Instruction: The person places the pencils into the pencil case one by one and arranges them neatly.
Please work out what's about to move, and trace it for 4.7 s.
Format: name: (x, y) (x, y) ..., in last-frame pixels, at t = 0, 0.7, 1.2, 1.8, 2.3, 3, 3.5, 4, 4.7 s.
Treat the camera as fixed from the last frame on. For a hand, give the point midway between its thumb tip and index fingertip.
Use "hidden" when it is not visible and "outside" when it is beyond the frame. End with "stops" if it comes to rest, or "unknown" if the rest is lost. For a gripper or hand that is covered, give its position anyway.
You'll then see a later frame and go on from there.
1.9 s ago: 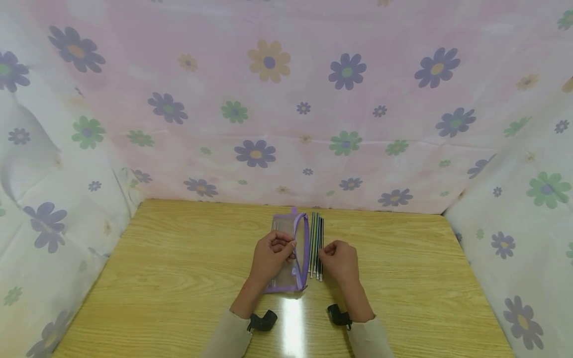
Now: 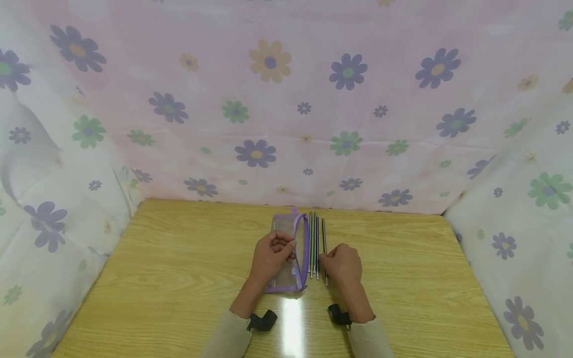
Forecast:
black striped pencil: (325, 253) (316, 251) (310, 252) (305, 251) (303, 250) hidden hidden hidden hidden
right hand: (320, 263) (312, 262) (307, 261) (302, 259) (299, 258) (299, 256) (308, 251) (314, 255) (318, 264)

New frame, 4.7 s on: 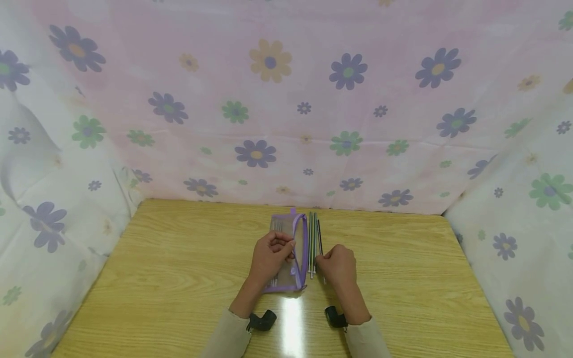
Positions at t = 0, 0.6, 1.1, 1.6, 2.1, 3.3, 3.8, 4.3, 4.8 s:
dark blue striped pencil: (321, 251) (322, 250) (314, 252) (308, 253) (304, 251) (299, 250) hidden hidden hidden
right hand: (318, 264) (318, 264) (310, 264) (305, 263) (301, 260) (297, 259) (299, 257) (309, 253) (312, 256)

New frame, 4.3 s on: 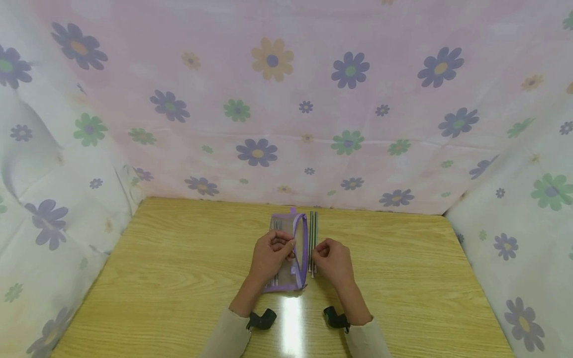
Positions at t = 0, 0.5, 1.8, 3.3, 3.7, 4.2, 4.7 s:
teal striped pencil: (315, 244) (315, 244) (321, 248) (310, 249) (308, 250) (303, 249) (299, 249)
right hand: (310, 253) (313, 256) (317, 266) (310, 270) (307, 269) (302, 266) (297, 264)

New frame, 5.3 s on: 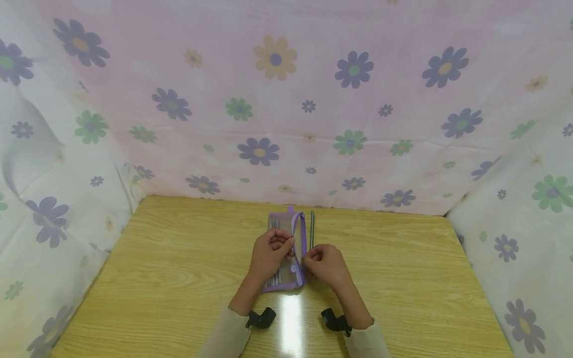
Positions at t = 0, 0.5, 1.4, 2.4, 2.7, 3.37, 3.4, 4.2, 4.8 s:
yellow striped pencil: (313, 245) (313, 245) (316, 247) (321, 250) (322, 249) (316, 250) (316, 250) (306, 251) (302, 249)
right hand: (300, 261) (308, 257) (313, 264) (321, 266) (321, 266) (314, 266) (313, 266) (304, 265) (300, 263)

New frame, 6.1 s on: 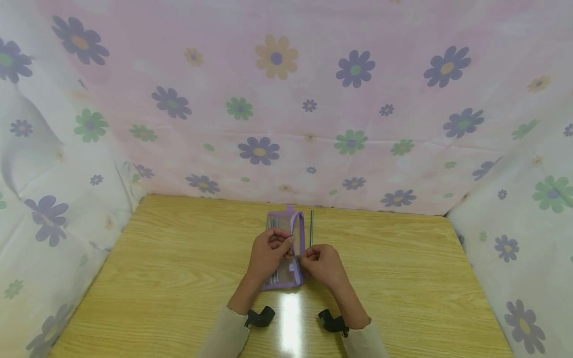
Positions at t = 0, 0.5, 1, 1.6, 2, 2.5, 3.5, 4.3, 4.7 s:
teal striped pencil: (312, 241) (312, 241) (312, 241) (313, 241) (313, 244) (313, 244) (308, 246) (302, 245) (300, 245)
right hand: (294, 260) (301, 255) (307, 254) (308, 257) (312, 265) (311, 266) (307, 268) (301, 264) (297, 263)

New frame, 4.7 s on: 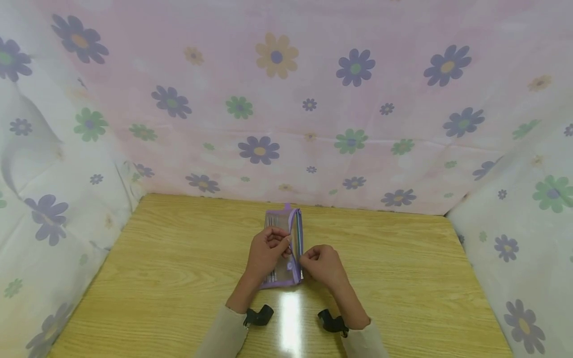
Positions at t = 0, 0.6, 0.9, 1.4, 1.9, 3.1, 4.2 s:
left hand: (285, 237) (285, 238) (285, 238) (284, 237) (285, 237) (289, 242) (295, 251)
right hand: (297, 263) (295, 263) (294, 262) (293, 261) (293, 260) (310, 250) (315, 248)

